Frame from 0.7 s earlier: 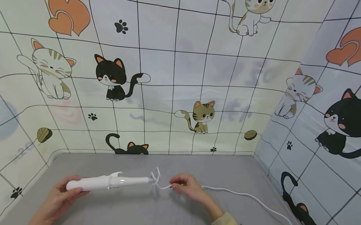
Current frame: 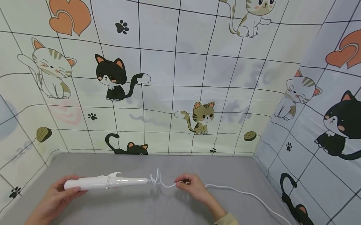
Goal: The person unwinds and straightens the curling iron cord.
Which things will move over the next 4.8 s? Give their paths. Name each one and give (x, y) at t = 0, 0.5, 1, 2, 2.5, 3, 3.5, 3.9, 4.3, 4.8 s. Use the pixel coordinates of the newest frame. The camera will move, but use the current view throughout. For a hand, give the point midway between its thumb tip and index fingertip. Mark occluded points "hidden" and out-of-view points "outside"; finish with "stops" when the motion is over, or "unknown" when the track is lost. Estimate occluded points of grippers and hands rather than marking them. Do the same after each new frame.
white curling iron: (107, 182) (104, 182) (103, 182) (92, 180) (93, 180) (95, 181) (97, 181) (98, 181) (96, 184) (84, 184)
white power cord: (196, 184) (198, 181) (200, 174) (209, 167) (202, 181) (198, 189) (198, 189) (198, 190) (200, 192) (206, 184)
left hand: (80, 183) (78, 183) (76, 185) (64, 183) (64, 183) (67, 184) (69, 184) (70, 183) (68, 185) (55, 187)
right hand: (177, 184) (184, 178) (190, 172) (205, 164) (196, 173) (183, 175) (168, 179) (166, 184) (172, 185) (188, 173)

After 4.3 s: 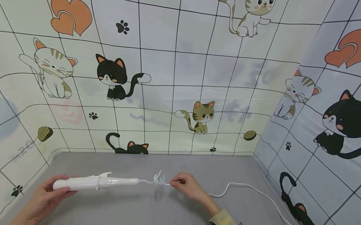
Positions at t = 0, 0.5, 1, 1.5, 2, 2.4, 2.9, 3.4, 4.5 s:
white curling iron: (96, 182) (85, 183) (83, 180) (87, 179) (86, 176) (82, 173) (73, 172) (80, 173) (81, 175)
white power cord: (200, 191) (206, 183) (197, 190) (196, 189) (191, 191) (194, 190) (203, 187) (203, 189) (200, 191)
left hand: (69, 184) (56, 186) (55, 182) (58, 180) (56, 177) (52, 176) (43, 178) (52, 174) (52, 168)
right hand: (173, 184) (188, 172) (184, 175) (173, 171) (165, 178) (169, 174) (183, 163) (182, 167) (178, 175)

